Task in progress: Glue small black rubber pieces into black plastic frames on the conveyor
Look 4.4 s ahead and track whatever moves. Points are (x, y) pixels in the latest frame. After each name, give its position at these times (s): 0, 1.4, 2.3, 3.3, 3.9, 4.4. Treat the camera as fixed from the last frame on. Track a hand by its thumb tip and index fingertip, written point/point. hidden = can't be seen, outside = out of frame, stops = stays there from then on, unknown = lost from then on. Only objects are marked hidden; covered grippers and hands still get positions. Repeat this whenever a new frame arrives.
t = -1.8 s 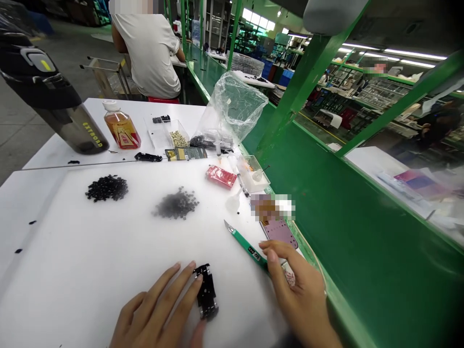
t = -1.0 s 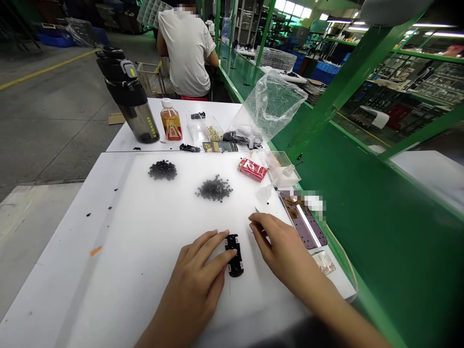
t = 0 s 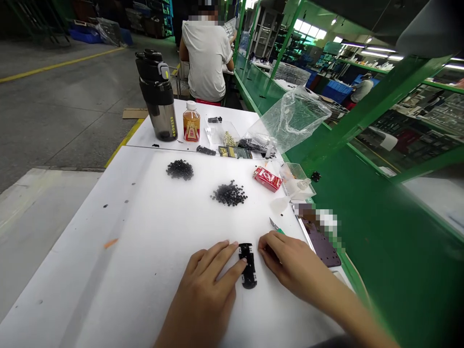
white glue bottle: (279, 206) (279, 206) (279, 206) (315, 274) (306, 275) (304, 275)
left hand: (226, 274)/(245, 261) (228, 281)/(242, 243) (227, 278)/(247, 253) (238, 274)/(242, 245) stops
right hand: (261, 246)/(260, 252) (269, 295)/(245, 286) (268, 298)/(253, 289) (303, 251)/(312, 280) (287, 256)/(282, 272) (286, 257)/(283, 273)

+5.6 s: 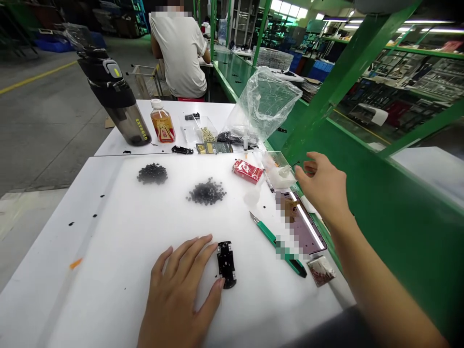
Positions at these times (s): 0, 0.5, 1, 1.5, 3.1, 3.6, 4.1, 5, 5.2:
black plastic frame: (226, 264) (226, 264) (226, 264) (226, 264) (462, 279) outside hidden hidden hidden
black plastic frame: (306, 196) (306, 196) (306, 196) (306, 196) (306, 196) (428, 268) (216, 269) (215, 279) (215, 279)
thin metal rod: (300, 166) (248, 263) (246, 261) hidden hidden hidden hidden hidden hidden
right hand: (295, 172)/(300, 158) (265, 245)/(269, 228) (259, 251)/(262, 233) (317, 139)/(316, 133) (455, 283)/(460, 284) (384, 270)/(398, 286) (223, 264)/(214, 250) (237, 257)/(232, 264) (243, 258)/(235, 259)

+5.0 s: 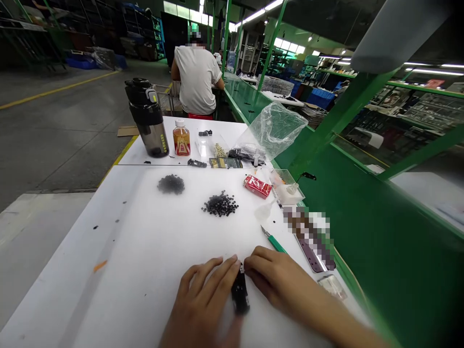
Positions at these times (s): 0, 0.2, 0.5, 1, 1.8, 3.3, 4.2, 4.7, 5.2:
white glue bottle: (262, 212) (262, 212) (262, 212) (262, 212) (262, 212) (262, 212) (298, 286) (295, 285) (294, 286)
left hand: (229, 302)/(241, 266) (225, 301)/(233, 266) (223, 302)/(236, 272) (238, 311)/(237, 264) (221, 306)/(237, 268) (209, 334)/(237, 307) (213, 338)/(241, 312) (210, 341)/(240, 313) (213, 338)/(240, 312)
right hand: (253, 270)/(247, 278) (259, 271)/(251, 273) (252, 270)/(250, 266) (251, 271)/(249, 274) (258, 275)/(255, 280) (284, 252)/(284, 233) (280, 262)/(292, 291) (275, 263)/(280, 289) (274, 265)/(278, 289)

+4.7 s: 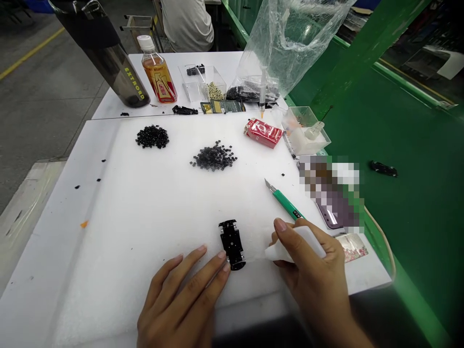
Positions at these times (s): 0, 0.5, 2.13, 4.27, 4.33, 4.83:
black plastic frame: (232, 245) (232, 245) (232, 245) (232, 245) (230, 245) (224, 232)
white glue bottle: (299, 246) (297, 246) (251, 164) stops
thin metal rod: hidden hidden (255, 244) (323, 111) stops
right hand: (274, 223)/(279, 248) (272, 225)/(277, 247) (290, 221)/(301, 189) (271, 273)/(252, 258) (263, 291)/(241, 270) (250, 255)/(230, 242)

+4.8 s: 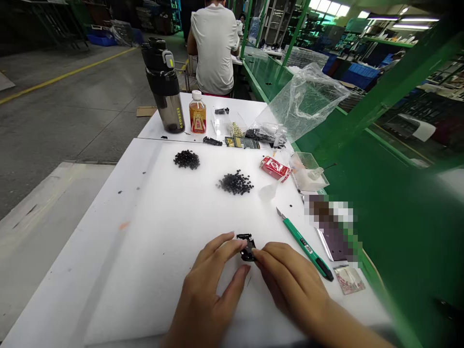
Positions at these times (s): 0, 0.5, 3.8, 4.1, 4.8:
black plastic frame: (246, 247) (248, 248) outside outside hidden
black plastic frame: (450, 311) (450, 311) (450, 311) (295, 248) (273, 257)
right hand: (269, 270)/(257, 254) (270, 269)/(257, 258) (318, 220)/(333, 219) (304, 218)/(298, 224) (248, 194)/(244, 196)

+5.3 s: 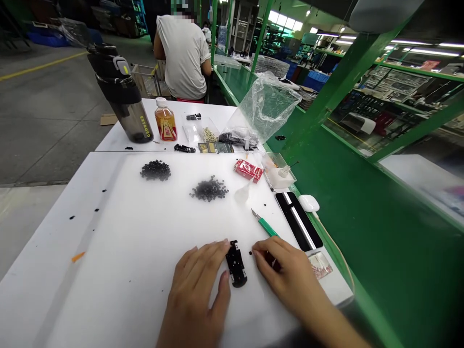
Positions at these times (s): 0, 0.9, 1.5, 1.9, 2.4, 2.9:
white glue bottle: (243, 195) (243, 195) (243, 195) (243, 195) (271, 217) (294, 261)
left hand: (223, 272)/(232, 246) (211, 279)/(230, 247) (212, 282)/(232, 253) (210, 291)/(233, 266) (204, 312)/(233, 286) (215, 305)/(238, 284)
right hand: (258, 253)/(251, 255) (252, 287)/(238, 286) (260, 312)/(234, 291) (261, 255)/(256, 253) (268, 209)/(263, 206) (277, 242)/(280, 266)

